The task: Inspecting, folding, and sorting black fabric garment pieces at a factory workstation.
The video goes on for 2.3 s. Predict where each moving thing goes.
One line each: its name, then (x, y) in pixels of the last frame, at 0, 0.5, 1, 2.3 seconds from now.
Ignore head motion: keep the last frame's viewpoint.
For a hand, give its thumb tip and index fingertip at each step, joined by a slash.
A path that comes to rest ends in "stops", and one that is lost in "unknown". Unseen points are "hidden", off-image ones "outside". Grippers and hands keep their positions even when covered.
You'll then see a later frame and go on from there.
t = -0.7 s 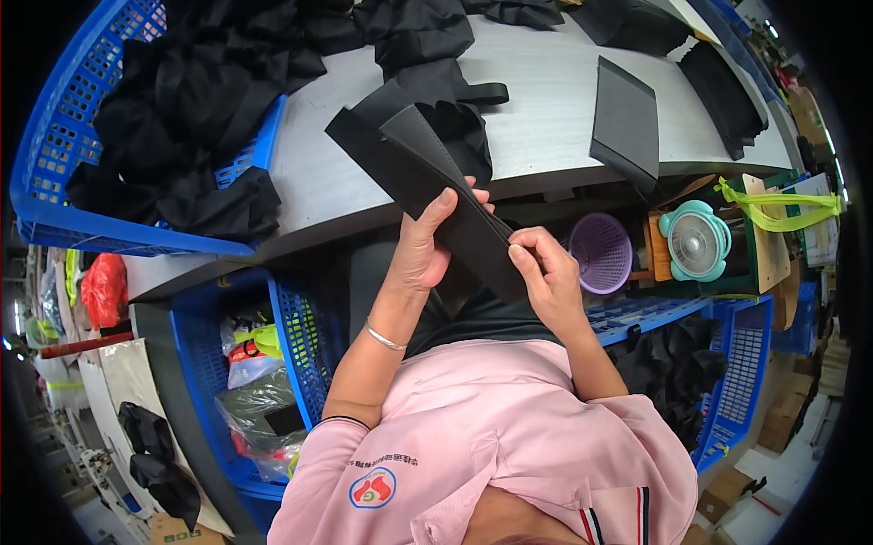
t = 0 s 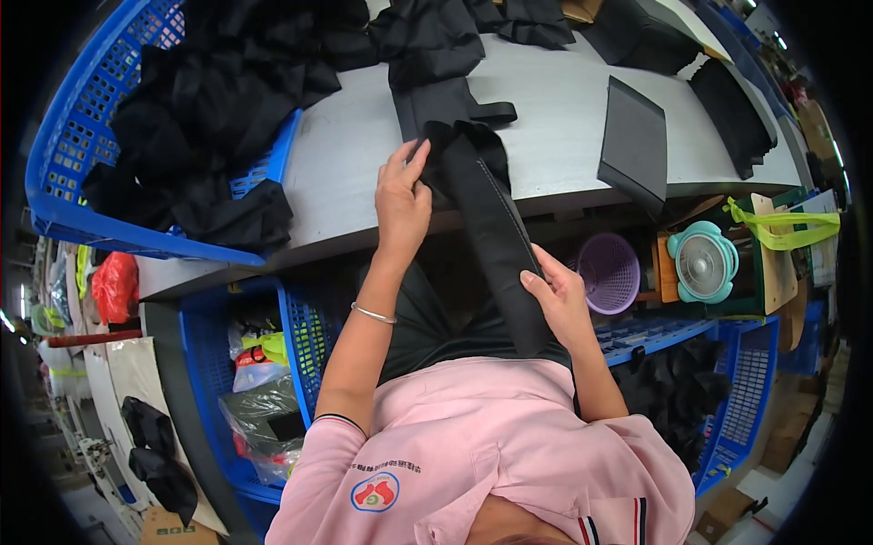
long stiff black panels: (496, 243) (473, 208) hidden hidden
black fabric pouch with strap loop: (445, 120) (430, 125) (488, 157) (496, 157)
left hand: (418, 185)/(427, 147) (442, 210)/(471, 167) (466, 265)/(456, 200) (483, 243)/(481, 195)
right hand: (521, 276)/(519, 247) (503, 252)/(489, 206) (512, 198)/(505, 171) (529, 189)/(506, 175)

